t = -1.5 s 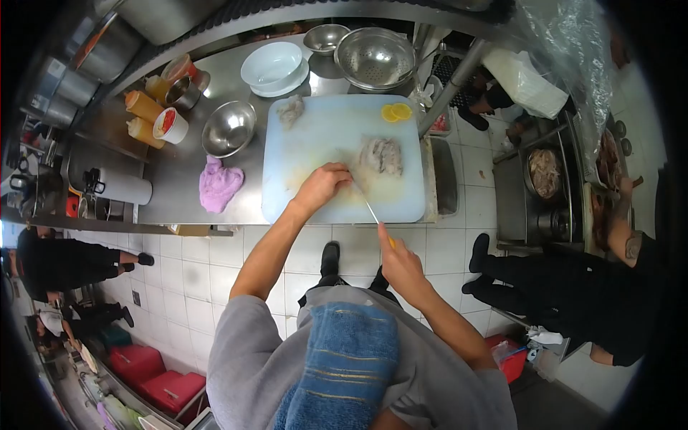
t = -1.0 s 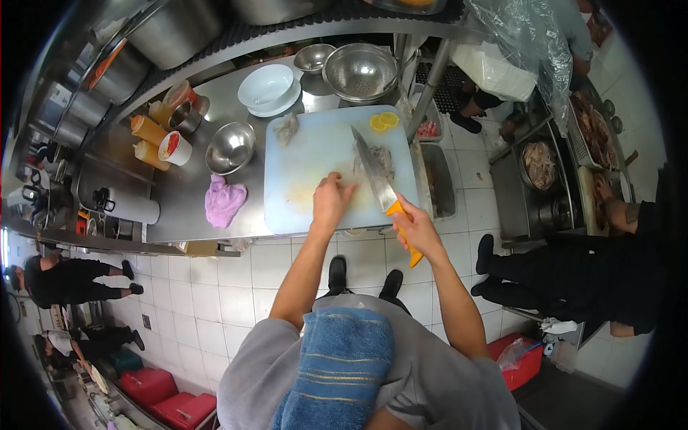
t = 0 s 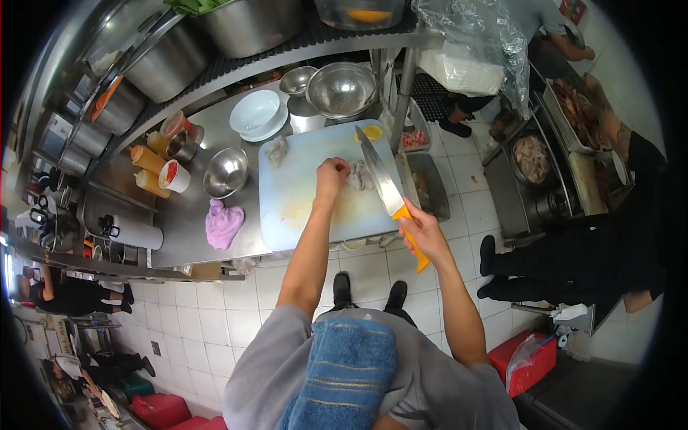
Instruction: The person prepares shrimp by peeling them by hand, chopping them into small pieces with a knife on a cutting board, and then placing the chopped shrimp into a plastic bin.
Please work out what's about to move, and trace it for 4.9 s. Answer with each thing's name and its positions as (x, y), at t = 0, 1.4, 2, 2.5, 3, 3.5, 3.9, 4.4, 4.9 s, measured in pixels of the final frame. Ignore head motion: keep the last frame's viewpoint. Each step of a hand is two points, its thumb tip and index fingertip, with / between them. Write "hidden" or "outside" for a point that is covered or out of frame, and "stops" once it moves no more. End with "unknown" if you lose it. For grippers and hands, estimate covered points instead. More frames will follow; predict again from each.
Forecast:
chef's knife with orange handle: (392, 200) (421, 231) (411, 234) (389, 262) (379, 265) (379, 260) stops
raw grey shrimp: (346, 170) (356, 169) (360, 177) hidden hidden hidden hidden hidden hidden
raw grey shrimp: hidden hidden hidden (272, 146) (275, 149) (328, 207) stops
left hand: (345, 170)/(344, 164) (345, 167)/(355, 156) (361, 177)/(360, 172) (279, 152)/(278, 148) (273, 141)/(273, 144) (313, 214)/(312, 210) (327, 220)/(322, 214) (326, 218)/(322, 215) (328, 202)/(328, 199)
right hand: (402, 222)/(402, 200) (431, 259)/(432, 233) (422, 261)/(423, 236) (399, 289)/(400, 264) (389, 290)/(388, 266) (390, 286)/(390, 260) (389, 290)/(389, 263) stops

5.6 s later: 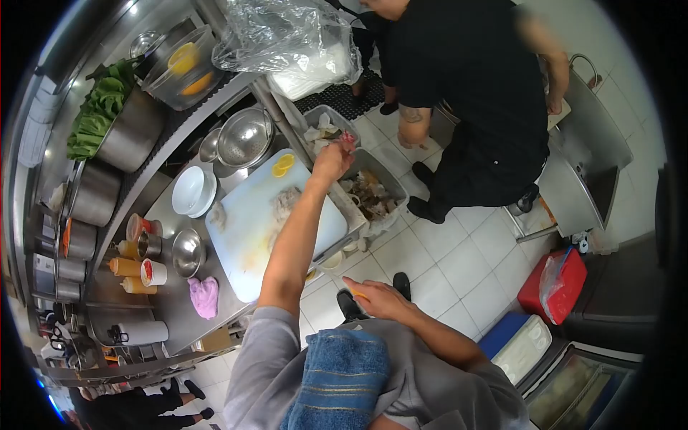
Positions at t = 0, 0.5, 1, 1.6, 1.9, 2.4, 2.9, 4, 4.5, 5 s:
chef's knife with orange handle: (345, 287) (344, 283) (345, 285) (329, 272) (317, 262) (314, 263) (317, 268) (300, 254) (300, 224) (324, 233)
raw grey shrimp: (273, 236) (273, 236) (273, 236) (273, 236) (273, 236) (271, 243) (271, 242) (271, 245) (269, 238) (266, 219)
left hand: (346, 155)/(351, 154) (349, 166)/(357, 150) (356, 159)/(355, 147) (268, 245)/(268, 243) (269, 247)/(265, 241) (272, 244)/(268, 238) (272, 245)/(271, 240) (272, 245)/(272, 241) (274, 238)/(265, 238) (269, 217)/(264, 216)
right hand: (357, 298)/(345, 277) (357, 297)/(345, 275) (358, 298)/(347, 276) (347, 287)/(336, 267) (336, 280)/(323, 260) (339, 280)/(321, 263) (339, 289)/(324, 268) (327, 271)/(306, 251) (314, 236)/(308, 216) (340, 252)/(333, 227)

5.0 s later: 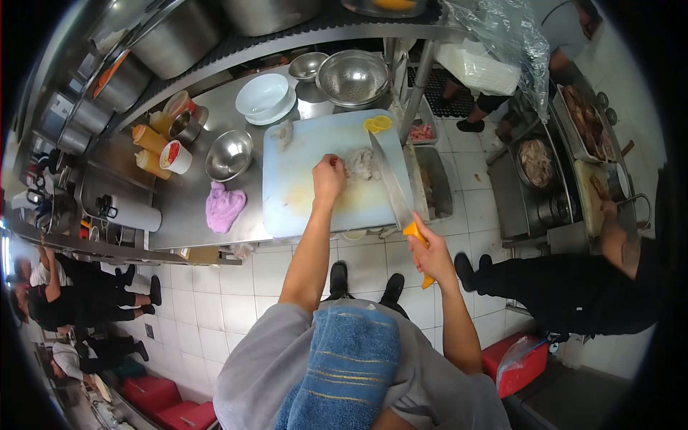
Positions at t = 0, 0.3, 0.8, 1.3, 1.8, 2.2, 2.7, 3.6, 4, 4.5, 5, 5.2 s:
chef's knife with orange handle: (402, 213) (415, 221) (406, 221) (405, 232) (380, 237) (369, 236) (360, 240) (361, 240) (360, 236) (366, 204) (397, 196) (408, 204)
raw grey shrimp: hidden hidden hidden (283, 130) (320, 183) (325, 195) (321, 199) (322, 201) (321, 200) (318, 200) (318, 175) (339, 162)
left hand: (344, 165)/(338, 161) (339, 165)/(330, 157) (348, 157)/(345, 155) (287, 138)/(287, 134) (325, 186)/(323, 184) (317, 196)/(319, 193) (325, 204)/(316, 190) (326, 208)/(323, 199) (325, 208)/(321, 198) (323, 205)/(318, 197) (324, 181)/(319, 171) (335, 161)/(335, 153)
right hand: (409, 239)/(412, 212) (415, 245)/(421, 219) (409, 248)/(415, 221) (405, 260)/(411, 233) (384, 268)/(385, 239) (379, 264)/(378, 238) (371, 270)/(368, 244) (378, 269)/(371, 243) (377, 264)/(368, 237) (373, 220)/(372, 196) (402, 221)/(406, 196) (414, 233)/(419, 204)

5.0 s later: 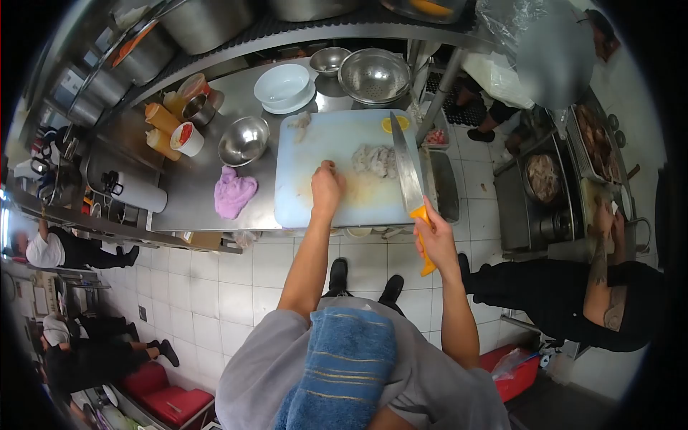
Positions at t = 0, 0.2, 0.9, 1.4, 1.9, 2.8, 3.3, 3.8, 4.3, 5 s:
chef's knife with orange handle: (413, 196) (424, 205) (385, 237) (390, 233) (381, 237) (389, 234) (388, 236) (376, 208) (398, 194) (409, 196)
raw grey shrimp: (333, 169) (355, 157) hidden hidden hidden hidden hidden hidden hidden hidden
raw grey shrimp: hidden hidden (297, 123) (337, 179) (349, 199) (352, 199) (348, 198) (345, 196) (341, 183) (359, 146)
left hand: (339, 175)/(335, 164) (351, 156)/(352, 148) (302, 128)/(306, 120) (342, 182)/(338, 182) (350, 206)/(347, 192) (351, 206)/(347, 197) (352, 206)/(347, 197) (349, 203)/(340, 197) (344, 189)/(338, 179) (364, 143)/(362, 136)
right hand: (416, 221)/(421, 196) (427, 233)/(433, 206) (391, 264)/(393, 236) (393, 263)/(394, 238) (391, 267)/(390, 241) (399, 265)/(395, 240) (403, 265)/(397, 240) (389, 226)/(386, 201) (405, 209)/(407, 191) (419, 215)/(419, 194)

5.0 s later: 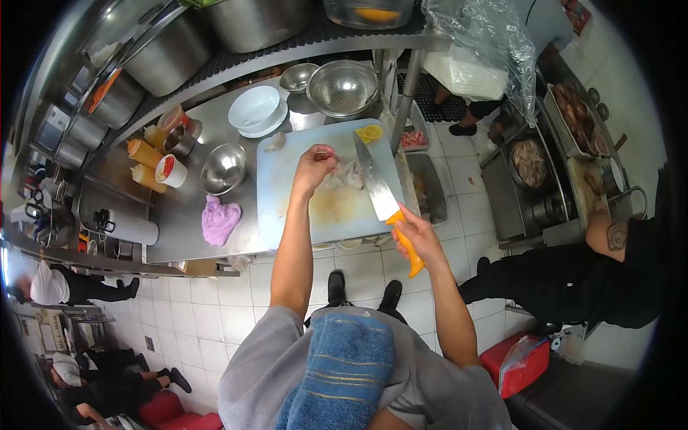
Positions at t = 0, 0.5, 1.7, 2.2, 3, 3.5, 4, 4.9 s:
chef's knife with orange handle: (386, 205) (375, 207) (402, 238) (373, 250) (365, 251) (354, 241) (356, 212) (388, 201)
raw grey shrimp: hidden hidden (279, 140) (323, 213) (327, 219) (327, 218) (323, 211) (355, 173)
left hand: (336, 158)/(334, 151) (333, 161)/(337, 156) (286, 147)/(287, 143) (316, 220)/(315, 212) (331, 225)/(325, 214) (330, 226)/(325, 214) (331, 215)/(320, 209) (348, 177)/(354, 171)
right hand: (397, 223)/(396, 202) (385, 220)/(384, 202) (409, 267)/(412, 241) (388, 278)/(387, 251) (380, 279)/(374, 254) (374, 269)/(364, 246) (363, 228)/(363, 207) (397, 218)/(397, 197)

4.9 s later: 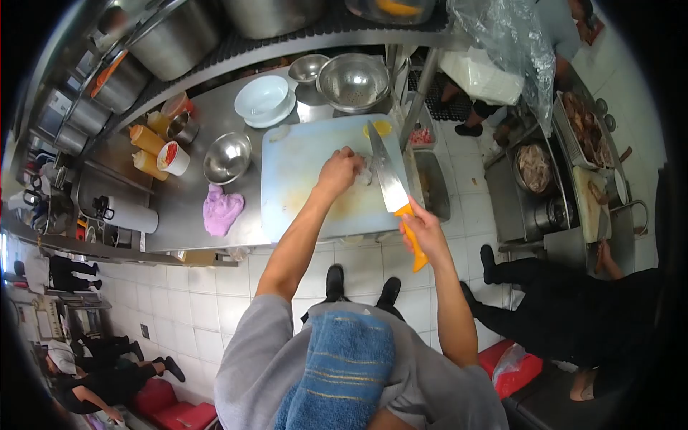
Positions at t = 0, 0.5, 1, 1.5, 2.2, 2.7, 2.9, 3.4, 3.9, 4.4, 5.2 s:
chef's knife with orange handle: (396, 199) (408, 203) (410, 207) (380, 245) (375, 246) (357, 244) (357, 245) (358, 248) (344, 226) (387, 201) (403, 227)
raw grey shrimp: (362, 169) (363, 166) (343, 163) hidden hidden hidden hidden hidden hidden hidden hidden
raw grey shrimp: (278, 134) (278, 134) (278, 134) (279, 132) (321, 204) (324, 211) (324, 214) (323, 214) (320, 212) (318, 199) (356, 159)
left hand: (355, 172)/(361, 166) (354, 171)/(363, 164) (337, 161)/(345, 155) (283, 137)/(281, 133) (324, 208)/(322, 200) (322, 218)/(318, 202) (324, 220)/(321, 207) (323, 221)/(320, 209) (323, 218)/(317, 209) (324, 205)/(317, 198) (349, 158)/(358, 151)
right hand: (404, 217)/(405, 195) (415, 225)/(416, 201) (417, 231)/(419, 206) (384, 262)/(385, 236) (379, 264)/(378, 240) (370, 276)/(365, 250) (371, 276)/(366, 251) (374, 277)/(367, 252) (359, 244)/(353, 219) (396, 213)/(395, 195) (402, 250)/(412, 228)

